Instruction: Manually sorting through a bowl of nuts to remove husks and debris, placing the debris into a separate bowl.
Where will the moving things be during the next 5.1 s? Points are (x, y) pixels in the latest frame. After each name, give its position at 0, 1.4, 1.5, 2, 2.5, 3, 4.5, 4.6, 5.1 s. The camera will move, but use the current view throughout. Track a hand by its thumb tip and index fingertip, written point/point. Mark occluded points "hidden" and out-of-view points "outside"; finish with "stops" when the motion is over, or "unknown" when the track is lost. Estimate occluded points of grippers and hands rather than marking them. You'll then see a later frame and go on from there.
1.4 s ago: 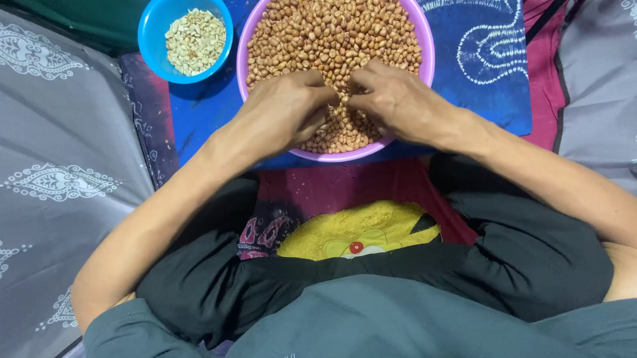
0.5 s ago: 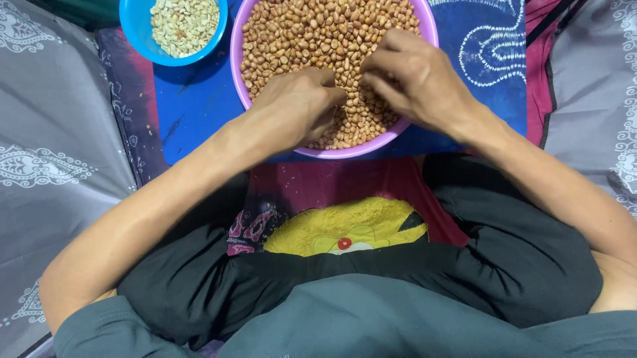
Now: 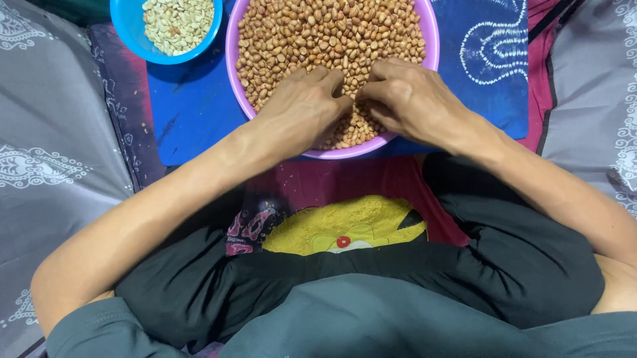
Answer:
small pale peanut kernel: hidden hidden hidden (364, 43) (348, 46) (350, 41) (350, 57) (350, 58) (354, 54)
left hand: (332, 114)/(335, 105) (329, 108)/(329, 100) (330, 105)/(328, 101) (352, 60)/(358, 46) (345, 53)/(347, 45) (346, 55)/(349, 40) (349, 69)/(353, 67) (348, 70)/(355, 67) (349, 68)/(354, 58)
right hand: (375, 105)/(365, 95) (357, 106)/(360, 101) (357, 102)/(359, 97) (377, 41)/(374, 41) (365, 52)/(353, 52) (367, 45)/(357, 32) (360, 68)/(353, 56) (356, 70)/(354, 61) (360, 56)/(359, 51)

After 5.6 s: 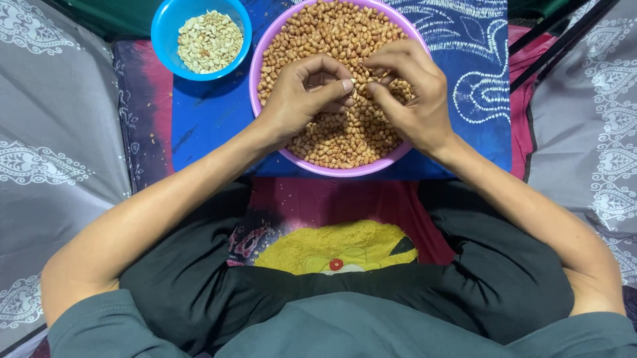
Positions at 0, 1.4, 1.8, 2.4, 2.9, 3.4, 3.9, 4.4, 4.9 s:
left hand: (348, 87)/(349, 83) (230, 39)/(226, 34) (299, 99)/(305, 77) (318, 118)/(322, 86) (316, 117)/(322, 102) (315, 121)/(318, 109) (318, 120)/(320, 109) (317, 119)/(320, 110) (316, 119)/(317, 114)
right hand: (371, 85)/(364, 66) (375, 80)/(370, 76) (328, 165)/(320, 136) (355, 104)/(349, 91) (339, 139)/(332, 130) (350, 127)/(359, 126) (357, 132)/(363, 129) (356, 124)/(364, 126) (357, 102)/(344, 107)

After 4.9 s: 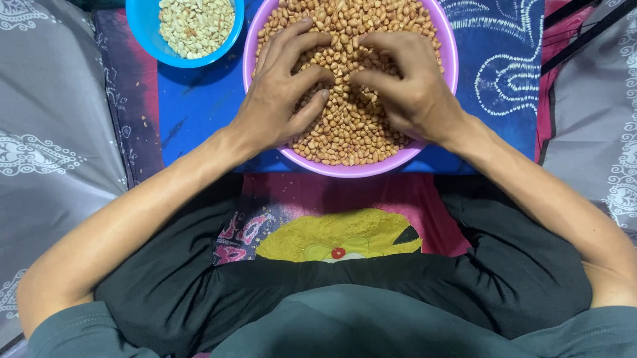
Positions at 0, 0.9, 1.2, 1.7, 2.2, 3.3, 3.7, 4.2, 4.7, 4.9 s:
left hand: (323, 91)/(325, 86) (323, 90)/(320, 84) (322, 87)/(322, 81) (322, 90)/(322, 86) (316, 83)/(320, 78) (315, 80)/(322, 62) stops
right hand: (371, 72)/(356, 77) (355, 116)/(334, 74) (355, 97)/(357, 82) (373, 53)/(369, 44) (334, 144)/(334, 70) (366, 18)/(362, 20) (368, 53)/(361, 42) (422, 111)/(418, 94) (410, 108)/(407, 96) (408, 91)/(418, 89)

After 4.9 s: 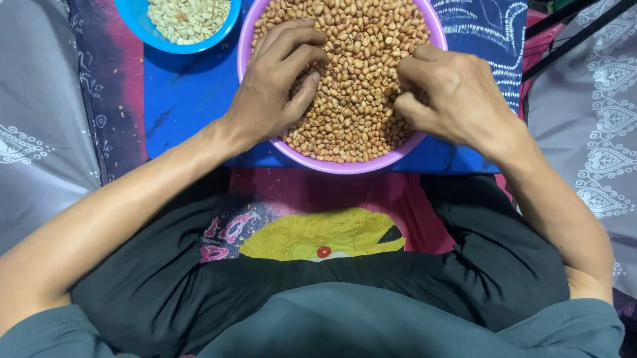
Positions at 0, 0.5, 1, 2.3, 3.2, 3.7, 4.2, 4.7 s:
left hand: (315, 76)/(324, 62) (314, 84)/(324, 63) (284, 57)/(298, 42) (294, 57)/(303, 37) (290, 56)/(305, 44) (298, 69)/(306, 37) (296, 70)/(306, 36) (326, 69)/(315, 15)
right hand: (408, 93)/(419, 91) outside (300, 29)/(312, 33) (314, 101)/(298, 66) (349, 115)/(341, 102) (335, 121)/(333, 113) (332, 117)/(318, 99) (377, 60)/(364, 57)

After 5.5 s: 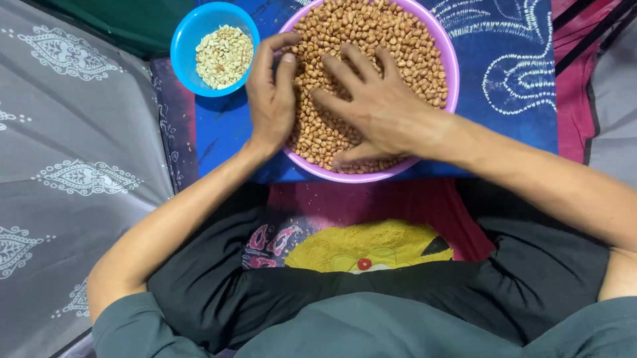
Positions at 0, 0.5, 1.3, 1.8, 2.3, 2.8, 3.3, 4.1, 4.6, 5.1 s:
handful of brown peanuts: hidden hidden hidden hidden hidden hidden hidden (350, 81) (374, 63) hidden
left hand: (290, 59)/(298, 38) (316, 71)/(324, 51) (326, 107)/(335, 101) (312, 96)/(323, 91) (296, 77)/(304, 52) (294, 79)/(310, 60) (288, 80)/(305, 56) (343, 84)/(319, 25) (317, 79)/(315, 48) (311, 75)/(313, 48)
right hand: (334, 162)/(311, 88) (360, 98)/(344, 70) (366, 122)/(355, 114) (383, 102)/(369, 86) (329, 108)/(316, 93) (377, 120)/(359, 105) (315, 80)/(330, 75) (341, 35)/(325, 68) outside/(341, 60) (380, 17)/(355, 64)

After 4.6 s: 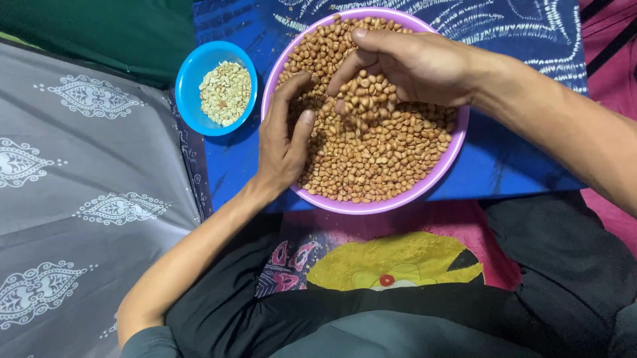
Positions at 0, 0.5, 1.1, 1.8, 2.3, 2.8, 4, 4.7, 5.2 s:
left hand: (309, 113)/(306, 77) (302, 110)/(303, 79) (285, 109)/(296, 80) (266, 109)/(289, 82) (272, 104)/(289, 80) (272, 103)/(289, 82) (334, 124)/(331, 116) (336, 125)/(334, 117) (332, 117)/(326, 117)
right hand: (358, 30)/(333, 91) (365, 60)/(347, 97) (394, 133)/(399, 125) (327, 179)/(317, 171) (336, 158)/(324, 153) (356, 118)/(356, 108) stops

